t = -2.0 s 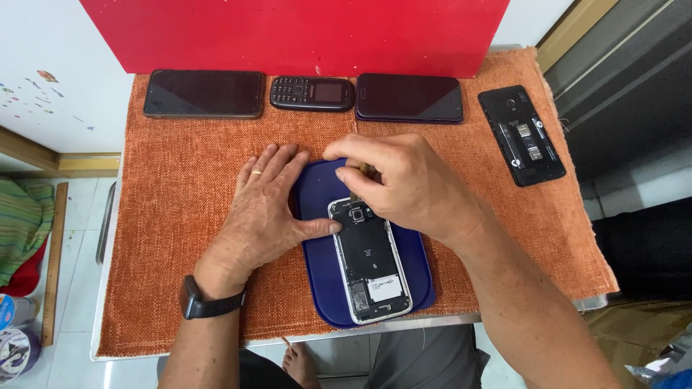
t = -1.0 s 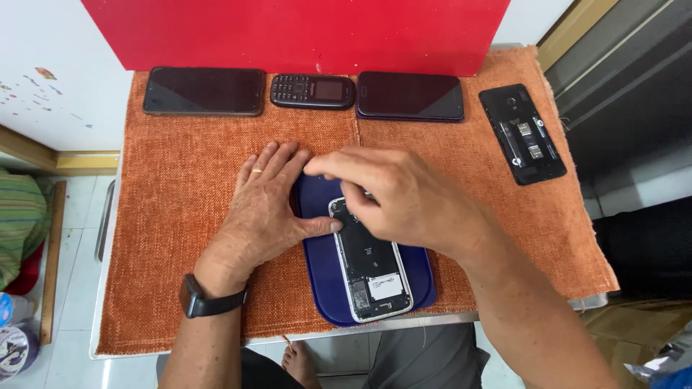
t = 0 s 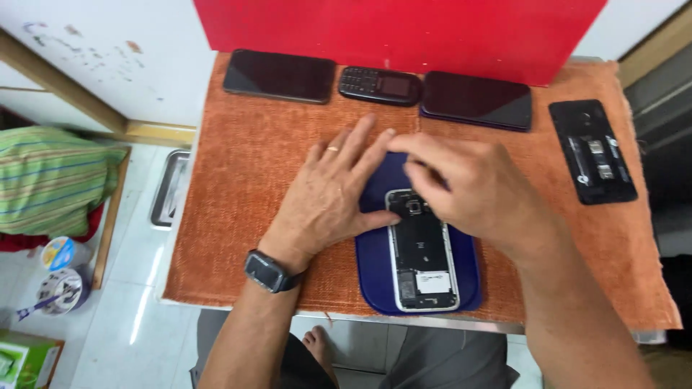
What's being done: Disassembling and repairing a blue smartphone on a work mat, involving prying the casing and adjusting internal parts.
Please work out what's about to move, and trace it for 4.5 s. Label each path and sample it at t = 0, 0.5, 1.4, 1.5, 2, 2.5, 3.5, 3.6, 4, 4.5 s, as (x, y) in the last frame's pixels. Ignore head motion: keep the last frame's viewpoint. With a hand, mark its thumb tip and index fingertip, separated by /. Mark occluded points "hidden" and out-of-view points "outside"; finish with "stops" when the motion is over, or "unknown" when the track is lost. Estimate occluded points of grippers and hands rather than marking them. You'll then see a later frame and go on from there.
small brass-coloured screwdriver: (429, 174) (431, 171) (428, 179) (425, 181) (429, 186) (434, 193) (424, 185) (423, 184) (419, 182) (428, 182)
left hand: (397, 219)/(390, 129) (410, 222)/(388, 139) (328, 192)/(334, 168) (329, 192)/(332, 168) (381, 253)/(360, 215) (402, 271)/(375, 228) (376, 256)/(381, 233) stops
right hand: (419, 166)/(391, 142) (426, 184)/(394, 137) (411, 173)/(401, 157) (418, 183)/(391, 157) (405, 172)/(404, 155) (427, 177)/(395, 159) (404, 172)/(397, 160) (415, 173)/(394, 163) (421, 182)/(386, 151) (417, 175)/(395, 156)

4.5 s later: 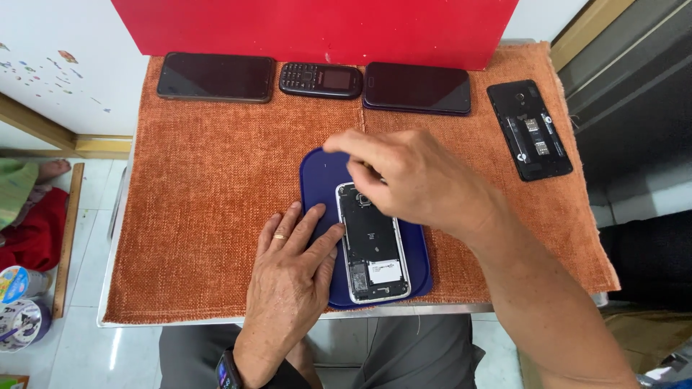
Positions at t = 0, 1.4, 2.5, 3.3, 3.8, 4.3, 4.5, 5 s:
right hand: (358, 167)/(332, 149) (357, 181)/(319, 156) (356, 165)/(332, 149) (342, 174)/(313, 148) (355, 176)/(314, 152) (346, 168)/(323, 145) (350, 177)/(313, 152) (355, 168)/(315, 148)

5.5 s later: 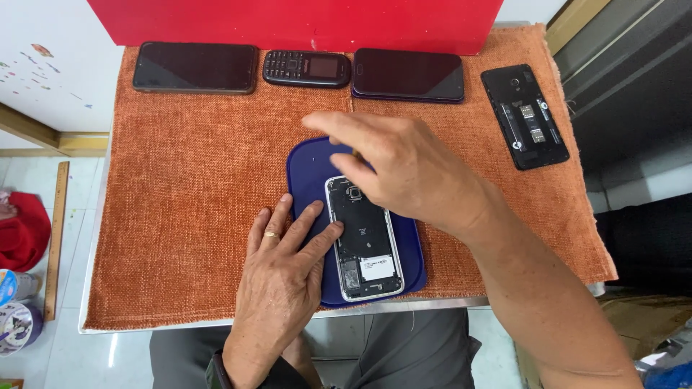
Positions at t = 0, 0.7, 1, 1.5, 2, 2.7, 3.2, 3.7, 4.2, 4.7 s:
right hand: (340, 156)/(311, 119) (352, 162)/(308, 125) (350, 160)/(312, 127) (355, 165)/(312, 128) (341, 159)/(319, 144) (349, 163)/(318, 138) stops

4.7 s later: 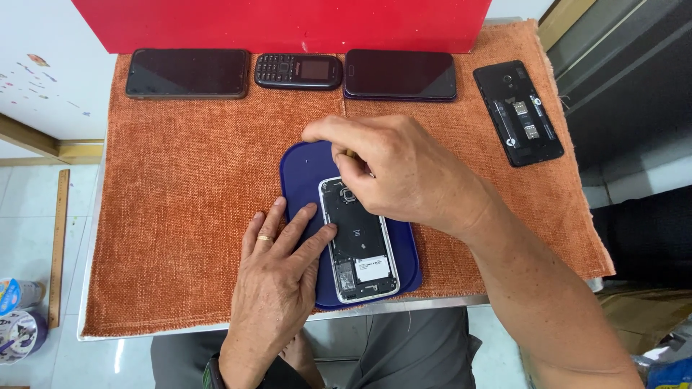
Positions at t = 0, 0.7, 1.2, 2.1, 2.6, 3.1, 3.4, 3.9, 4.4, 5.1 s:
small brass-coloured screwdriver: (351, 156) (358, 131) (381, 140) (375, 147) (376, 148) (381, 163) (378, 148) (374, 155) (375, 165) (375, 152)
left hand: (319, 254)/(332, 230) (336, 167)/(336, 148) (307, 203)/(302, 188) (330, 266)/(328, 244) stops
right hand: (342, 158)/(308, 135) (347, 133)/(316, 103) (354, 140)/(350, 104) (353, 120)/(348, 123) (356, 127)/(348, 122) (372, 144)/(339, 136) (373, 137)/(347, 126) (358, 143)/(338, 132) (368, 151)/(332, 139) (380, 150)/(348, 122)

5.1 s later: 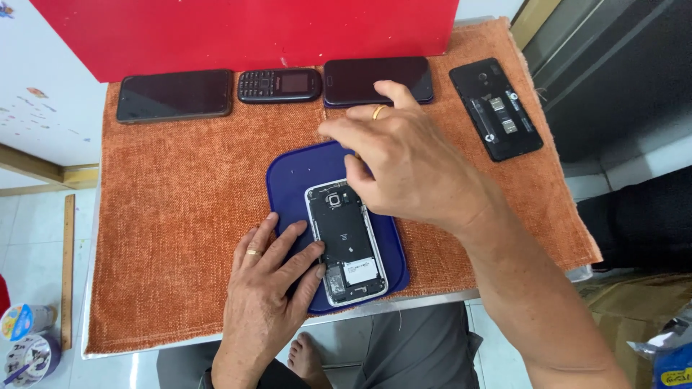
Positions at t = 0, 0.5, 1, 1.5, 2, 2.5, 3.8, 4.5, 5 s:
small brass-coloured screwdriver: (356, 157) (345, 158) (349, 171) (351, 169) (352, 166) (360, 156) stops
right hand: (361, 154)/(326, 130) (341, 162)/(318, 129) (353, 158)/(315, 146) (346, 143)/(334, 145) (349, 166)/(326, 160) (345, 155)/(328, 144) (349, 146)/(331, 136) (352, 152)/(323, 139) (348, 153)/(326, 138)

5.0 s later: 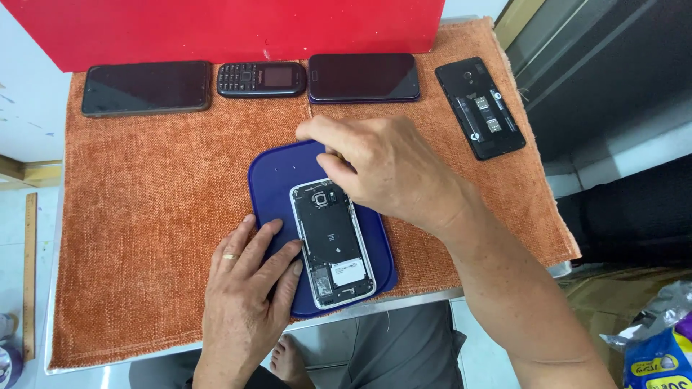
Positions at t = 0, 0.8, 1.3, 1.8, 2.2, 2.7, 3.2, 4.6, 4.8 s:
small brass-coloured screwdriver: (338, 157) (357, 154) (358, 155) (354, 145) (268, 167) (233, 176) (210, 175) (231, 168) (225, 174)
opened smartphone with white frame: (333, 242) (333, 242) (333, 242) (333, 242) (270, 252) (232, 263) stops
dark blue plastic lid: (323, 227) (323, 227) (323, 227) (327, 226) (261, 239) (228, 249) stops
left hand: (301, 268)/(297, 249) (317, 273)/(300, 235) (313, 257)/(277, 220) (260, 226)/(236, 191) (185, 244)/(164, 221) (185, 273)/(175, 259) (223, 282)/(216, 261) (226, 283)/(214, 264) (223, 283)/(211, 264)
right hand: (330, 152)/(308, 137) (344, 146)/(307, 120) (351, 156)/(334, 142) (344, 153)/(329, 133) (262, 173)/(239, 160) (231, 169)/(188, 152) (206, 171)/(168, 160) (218, 167)/(176, 136) (229, 178)/(165, 148)

